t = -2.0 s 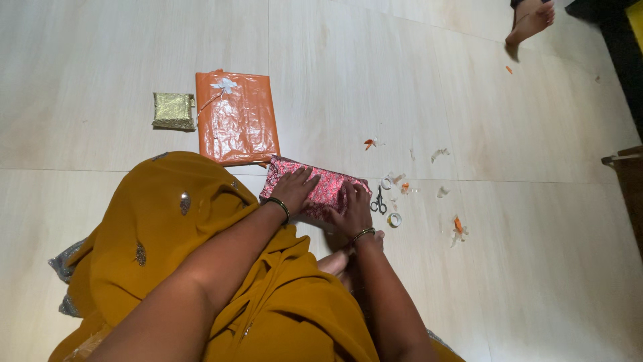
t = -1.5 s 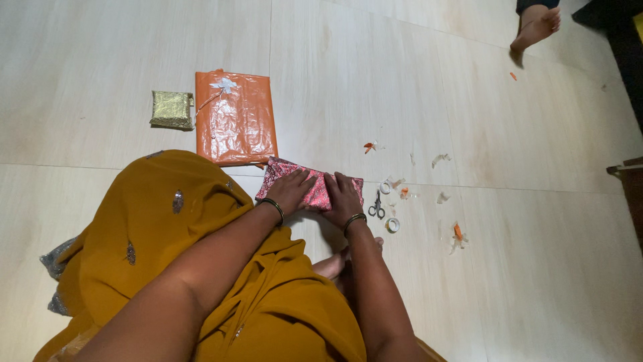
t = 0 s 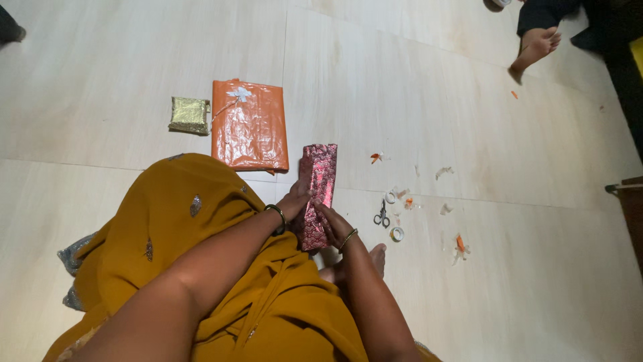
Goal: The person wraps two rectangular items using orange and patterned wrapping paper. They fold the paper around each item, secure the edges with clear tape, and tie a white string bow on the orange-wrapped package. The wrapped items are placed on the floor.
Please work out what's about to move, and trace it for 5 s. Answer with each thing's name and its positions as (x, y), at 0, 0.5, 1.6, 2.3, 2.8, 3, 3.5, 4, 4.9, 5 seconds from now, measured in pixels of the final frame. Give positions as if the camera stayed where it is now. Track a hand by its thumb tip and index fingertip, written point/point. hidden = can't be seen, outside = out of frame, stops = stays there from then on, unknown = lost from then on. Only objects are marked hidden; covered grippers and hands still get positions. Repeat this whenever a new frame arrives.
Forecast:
left hand: (312, 192)/(296, 180) (315, 199)/(297, 180) (313, 196)/(308, 185) (314, 209)/(313, 172) (315, 214)/(325, 184) stops
right hand: (319, 201)/(310, 205) (315, 202)/(341, 188) (309, 207)/(325, 189) (313, 203)/(326, 185) (327, 195)/(331, 182) (353, 190)/(364, 180) (390, 243)/(402, 241) (407, 238)/(406, 238) (404, 220)/(408, 219) (400, 204)/(407, 201)

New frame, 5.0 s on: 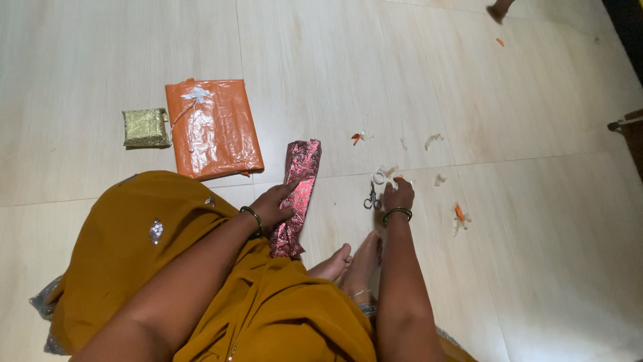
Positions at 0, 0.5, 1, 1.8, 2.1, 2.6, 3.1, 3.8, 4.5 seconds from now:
small tape roll with yellow-green core: hidden hidden hidden (382, 220) (382, 220) (382, 220) (382, 220) (380, 213) (336, 164)
left hand: (293, 212)/(299, 177) (294, 213)/(300, 177) (292, 213)/(300, 176) (294, 208)/(290, 166) (294, 214)/(299, 173) (293, 217)/(297, 175) (295, 214)/(296, 174) (293, 216)/(294, 176) (288, 218)/(293, 179)
right hand: (388, 182)/(396, 178) (385, 173)/(385, 174) (387, 179)/(384, 174) (309, 170)/(316, 157) (303, 170)/(317, 155) (314, 169)/(325, 157) (392, 211)/(403, 207) (388, 209)/(392, 205) (352, 158)/(354, 146)

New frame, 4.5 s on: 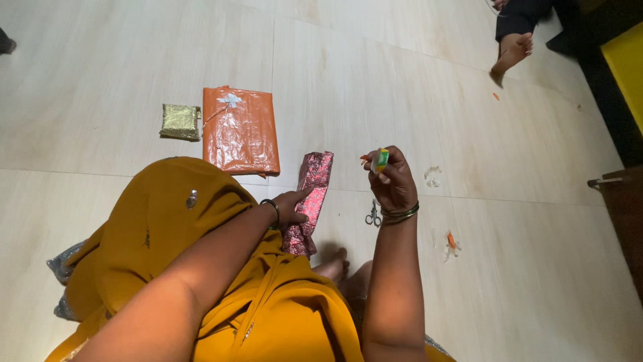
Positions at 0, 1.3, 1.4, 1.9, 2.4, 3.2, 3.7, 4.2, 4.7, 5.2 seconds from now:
small tape roll with yellow-green core: (380, 161) (288, 193) (283, 195) hidden hidden (285, 193) (294, 191) (304, 190) (352, 197) (329, 209)
left hand: (304, 220)/(312, 186) (309, 225)/(309, 216) (308, 224)/(310, 215) (303, 223)/(308, 213) (306, 218)/(316, 204) (310, 217)/(305, 211) (296, 223)/(304, 213) (308, 217)/(311, 193) (305, 219)/(311, 184) (304, 219)/(310, 184)
right hand: (381, 165)/(383, 156) (294, 194)/(291, 187) (292, 196)/(288, 188) (281, 202)/(275, 188) (281, 201)/(280, 196) (292, 197)/(292, 194) (296, 187)/(296, 185) (316, 179)/(315, 175) (359, 180)/(360, 180) (324, 197)/(326, 195)

